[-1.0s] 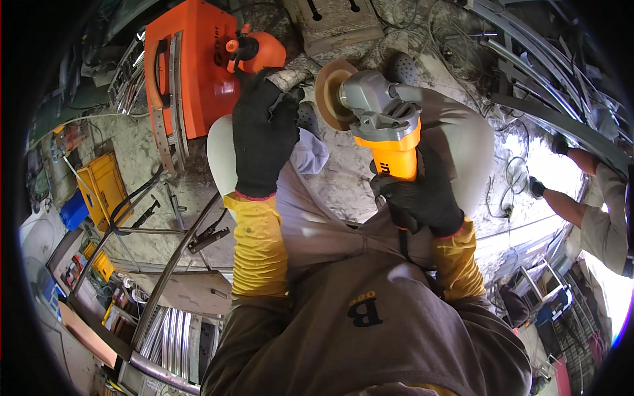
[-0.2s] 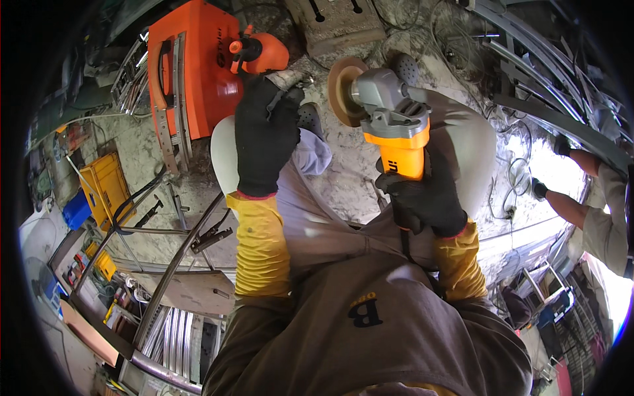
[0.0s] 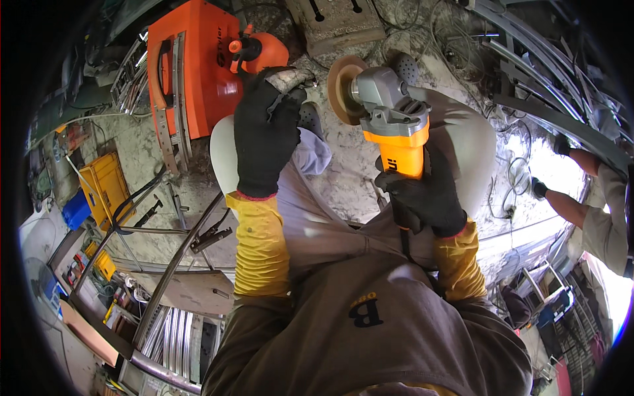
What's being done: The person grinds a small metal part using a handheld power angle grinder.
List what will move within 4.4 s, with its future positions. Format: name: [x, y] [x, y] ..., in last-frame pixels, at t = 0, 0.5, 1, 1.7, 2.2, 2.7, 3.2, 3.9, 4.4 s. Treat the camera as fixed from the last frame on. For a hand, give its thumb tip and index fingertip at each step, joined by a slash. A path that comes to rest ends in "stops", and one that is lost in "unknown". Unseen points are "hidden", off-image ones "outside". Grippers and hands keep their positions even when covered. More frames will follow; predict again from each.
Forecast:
yellow and gray angle grinder: [394, 118] [412, 115] [410, 114] [412, 113] [394, 119] [390, 120] [388, 121] [395, 117] [387, 121]
small curved metal part: [288, 79] [267, 83] [269, 90] [280, 94] [295, 82] stops
left hand: [294, 97]/[296, 78] [275, 102]/[281, 74] [270, 112]/[282, 79] [291, 107]/[300, 85] [292, 107]/[296, 91] [287, 101]/[301, 79] [286, 104]/[301, 80] [287, 98]/[293, 79] [292, 101]/[297, 82]
right hand: [382, 185]/[390, 140] [398, 178]/[399, 147] [396, 178]/[400, 143] [396, 176]/[397, 145] [390, 187]/[389, 146] [386, 184]/[389, 146] [382, 185]/[385, 154] [387, 185]/[389, 146] [382, 187]/[385, 150]

